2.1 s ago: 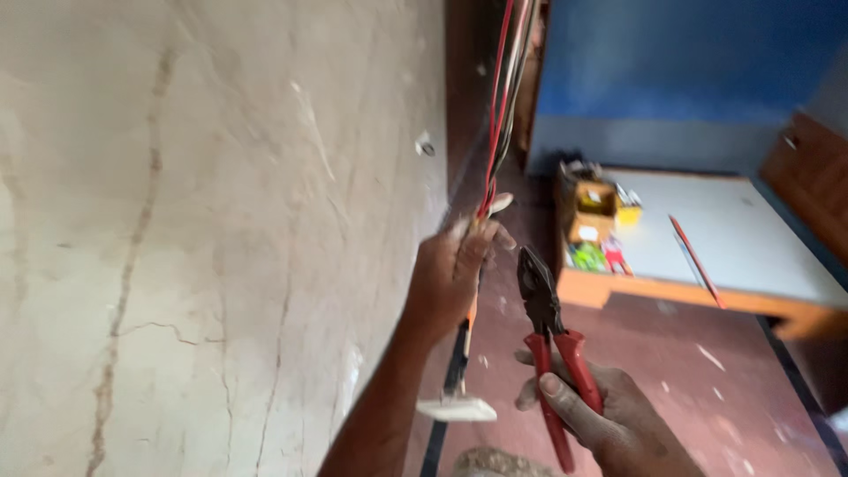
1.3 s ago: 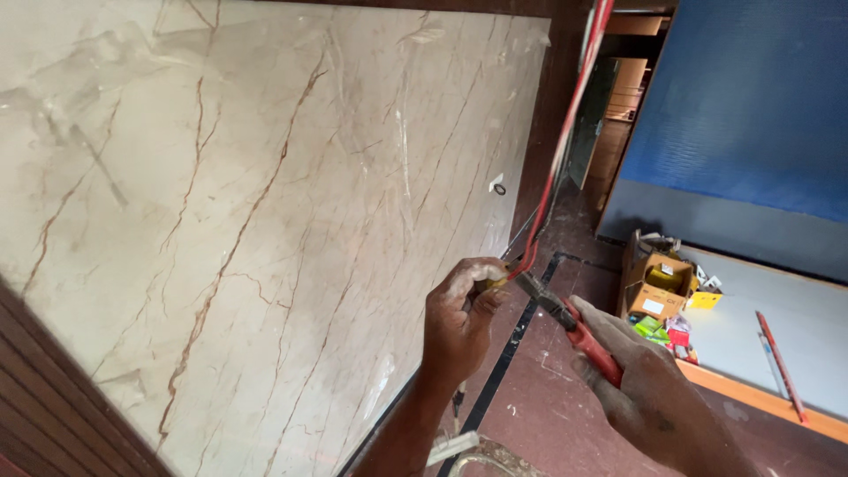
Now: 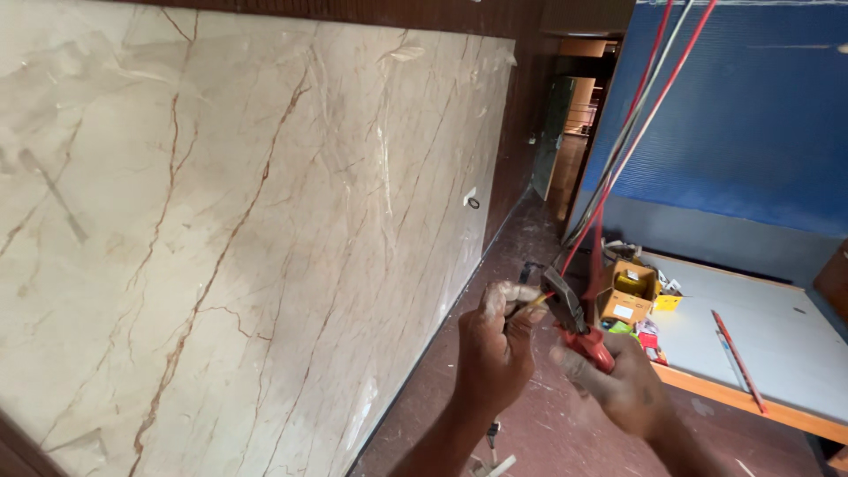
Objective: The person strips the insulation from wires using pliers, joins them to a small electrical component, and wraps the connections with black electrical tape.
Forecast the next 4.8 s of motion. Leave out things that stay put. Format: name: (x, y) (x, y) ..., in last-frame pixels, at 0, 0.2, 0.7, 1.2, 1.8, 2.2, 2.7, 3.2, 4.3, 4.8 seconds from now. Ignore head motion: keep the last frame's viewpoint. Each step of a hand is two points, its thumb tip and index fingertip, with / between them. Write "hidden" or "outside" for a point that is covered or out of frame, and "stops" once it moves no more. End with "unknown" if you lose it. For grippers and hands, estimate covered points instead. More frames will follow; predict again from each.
red-handled pliers: (578, 329) (588, 328) (601, 316) (596, 321) (595, 368) (599, 370) (580, 342) (593, 333) (602, 348) (605, 361)
old panel light with orange driver: (493, 435) (494, 440) hidden hidden (519, 370) (521, 378) (515, 388) (529, 401) (545, 437) (561, 449)
red wire with white paint marks: (633, 148) (618, 170) (672, 157) (708, 123) (766, 221) stops
twisted black wires: (620, 139) (633, 147) (650, 137) (650, 135) (615, 116) (611, 137) (607, 160) (640, 161) (654, 193) (671, 185)
left hand: (537, 300)/(532, 300) (541, 300)/(536, 298) (552, 298)/(553, 302) (549, 302)/(553, 308) (528, 300)/(515, 303) (524, 305)/(533, 301) (525, 318)/(532, 320) (549, 323)/(553, 337) (562, 340)/(578, 351) (571, 347)/(585, 366)
right hand: (555, 354)/(565, 364) (579, 348)/(580, 336) (614, 331)/(607, 274) (606, 341)/(605, 308) (593, 378)/(590, 369) (591, 381)/(578, 357) (588, 373)/(579, 311) (609, 356)/(601, 326) (585, 355)/(596, 359) (584, 372)/(590, 370)

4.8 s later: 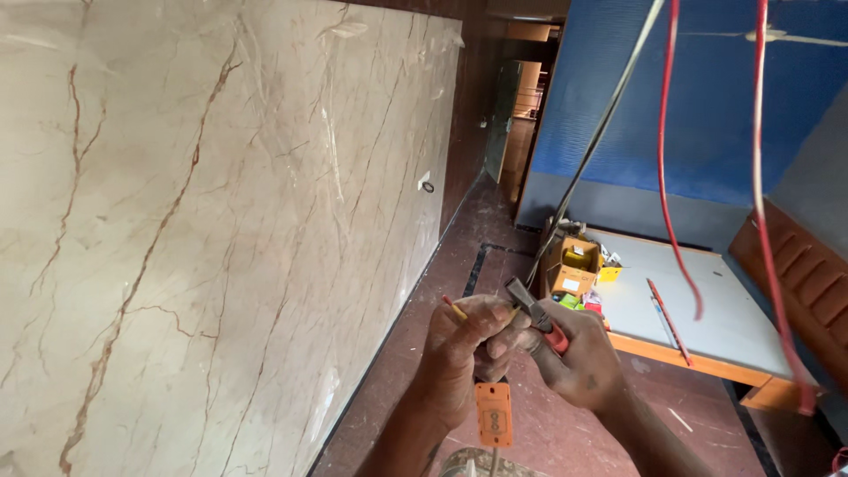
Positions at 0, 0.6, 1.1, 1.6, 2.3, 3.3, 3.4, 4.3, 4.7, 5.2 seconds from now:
red-handled pliers: (543, 325) (567, 349) (564, 347) (573, 344) (582, 462) outside outside outside outside outside
old panel light with orange driver: (494, 413) (503, 432) (496, 429) (462, 452) outside outside outside outside outside outside
twisted black wires: (596, 139) (623, 185) (615, 194) (610, 181) hidden hidden hidden hidden hidden hidden
left hand: (503, 310)/(518, 329) (530, 338)/(547, 355) (521, 341)/(526, 361) (529, 349)/(527, 370) (524, 423)/(530, 431) outside outside outside outside outside
right hand: (523, 337)/(530, 335) (544, 363)/(528, 317) (538, 345)/(534, 299) (557, 369)/(575, 374) (571, 461)/(545, 470) outside outside outside outside outside

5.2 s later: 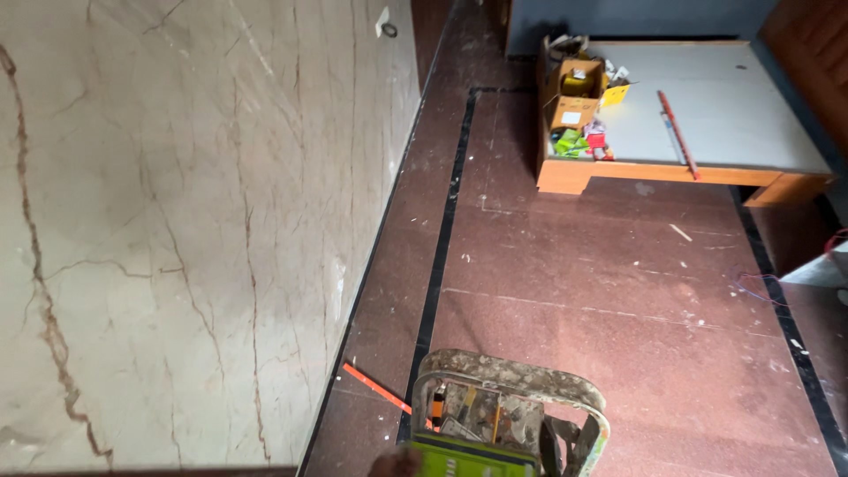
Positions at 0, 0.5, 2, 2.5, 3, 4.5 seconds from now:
red-handled pliers: (550, 450) (557, 353) (548, 343) (549, 340) (548, 346) (538, 357)
green cardboard box: (474, 458) (477, 361) (481, 365) (484, 362) (484, 366) (461, 360)
left hand: (429, 407)/(423, 440) (417, 353)/(429, 348) unknown
right hand: (502, 442)/(509, 422) (532, 353)/(538, 366) (520, 338)/(532, 359) (520, 334)/(534, 351) (510, 336)/(517, 353) (508, 342)/(500, 356)

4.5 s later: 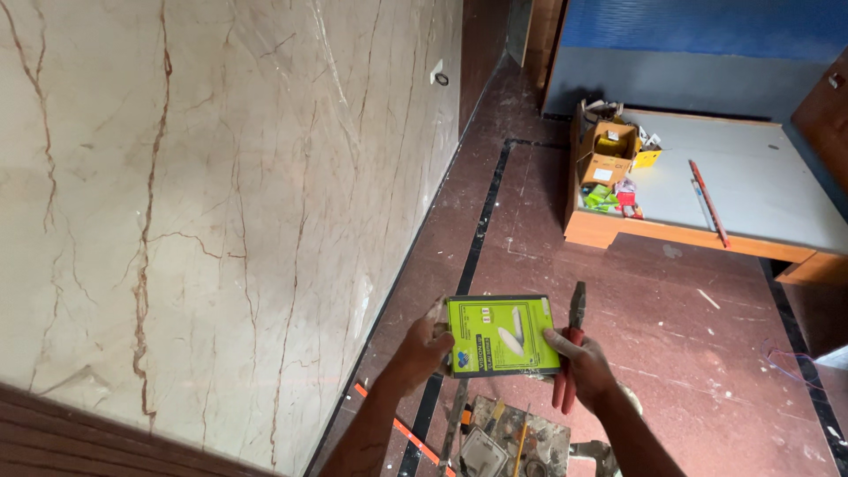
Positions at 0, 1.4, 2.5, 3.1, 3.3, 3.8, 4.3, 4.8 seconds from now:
red-handled pliers: (571, 339) (585, 357) (573, 382) (573, 378) (569, 381) (571, 391) (568, 400) (589, 377)
green cardboard box: (501, 335) (516, 356) (499, 379) (503, 379) (501, 388) (500, 397) (496, 412) (529, 385)
left hand: (464, 327)/(457, 312) (454, 332)/(451, 325) (453, 358)/(452, 346) (446, 348)/(439, 318) (462, 360)/(472, 314) (458, 359)/(451, 319) (448, 376)/(444, 339) (482, 322)/(496, 310)
right hand: (545, 322)/(535, 338) (559, 343)/(542, 355) (539, 366)/(524, 373) (542, 364)/(526, 369) (540, 365)/(523, 368) (540, 375)/(523, 378) (537, 384)/(515, 379) (564, 357)/(540, 355)

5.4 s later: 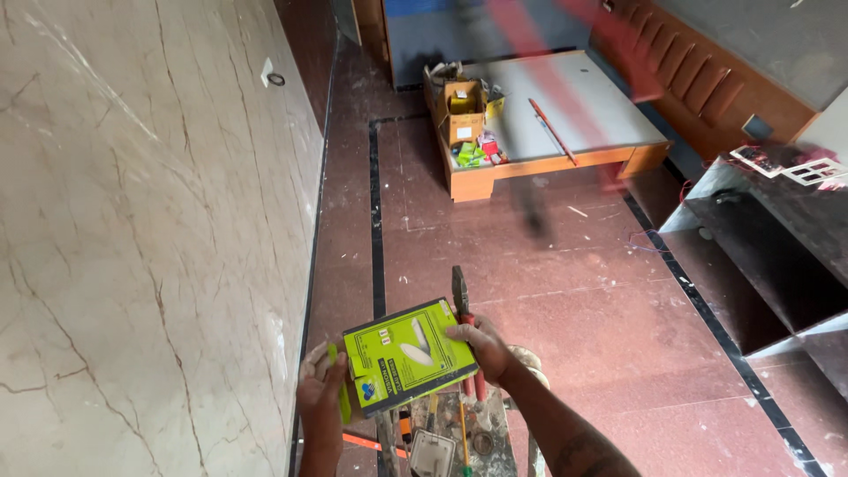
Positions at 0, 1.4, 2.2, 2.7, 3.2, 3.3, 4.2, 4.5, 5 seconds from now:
red-handled pliers: (466, 318) (475, 300) (469, 290) (491, 294) (494, 314) (494, 314) (446, 310) (452, 310) (494, 289)
green cardboard box: (407, 355) (411, 320) (407, 310) (433, 313) (480, 262) (467, 265) hidden hidden hidden
white LED panel light with driver: hidden hidden hidden (332, 329) (308, 329) (320, 330) (370, 349) (372, 352) (346, 376)
clear plastic bag: hidden hidden hidden (329, 330) (301, 328) (313, 329) (365, 342) (363, 352) (337, 386)
left hand: (332, 336)/(330, 325) (370, 321)/(364, 306) (325, 297)/(315, 298) (328, 310)/(328, 306) (267, 318)/(284, 309) (282, 317)/(296, 304) (320, 303)/(345, 332) (330, 317)/(340, 338) (302, 370)/(308, 368)
right hand: (439, 321)/(426, 324) (437, 290)/(428, 301) (423, 304)/(422, 302) (453, 301)/(446, 299) (507, 256)/(477, 270) (489, 254)/(462, 270) (410, 339)/(423, 328) (421, 315)/(421, 321) (483, 270)/(465, 269)

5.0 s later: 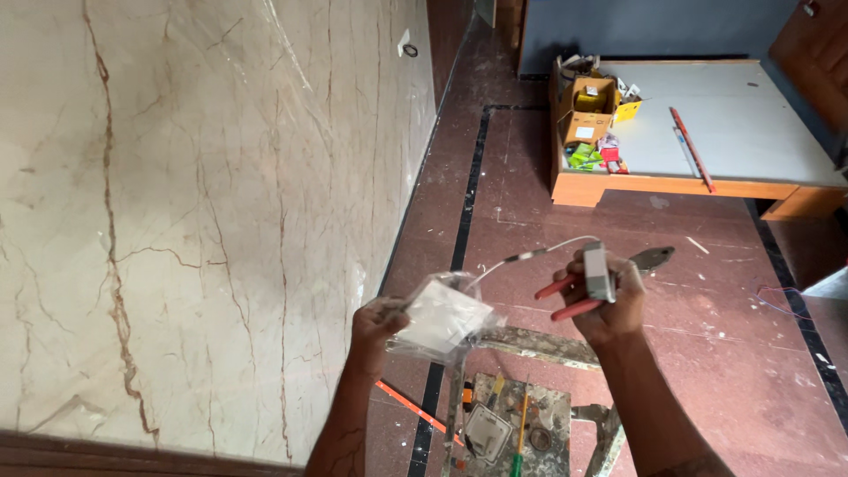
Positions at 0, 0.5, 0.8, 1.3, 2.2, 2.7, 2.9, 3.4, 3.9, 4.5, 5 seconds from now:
red-handled pliers: (612, 278) (635, 255) (578, 207) (556, 216) (600, 178) (587, 170) (565, 198) (553, 205) (546, 204) (546, 209) (553, 219)
white LED panel light with driver: (447, 318) (646, 243) (557, 214) (522, 235) (487, 230) (480, 264) (478, 251) (489, 245) stops
clear plastic bag: (440, 322) (348, 349) hidden hidden hidden hidden hidden hidden hidden hidden hidden
left hand: (416, 296)/(416, 300) (299, 321)/(293, 348) (427, 270)/(389, 243) (526, 255)/(520, 189) (503, 247)/(505, 229) (501, 204)/(515, 213) (494, 193)/(506, 203) (493, 183)/(498, 175) (496, 176)/(498, 178) stops
right hand: (604, 257)/(584, 251) (655, 225)/(633, 218) (562, 193)/(548, 189) (527, 206)/(516, 217) (556, 163)/(558, 185) (531, 169)/(531, 187) (543, 161)/(539, 193) (542, 219)/(523, 221) (544, 244)/(535, 235) (554, 238)/(554, 202) (556, 251)/(558, 252)

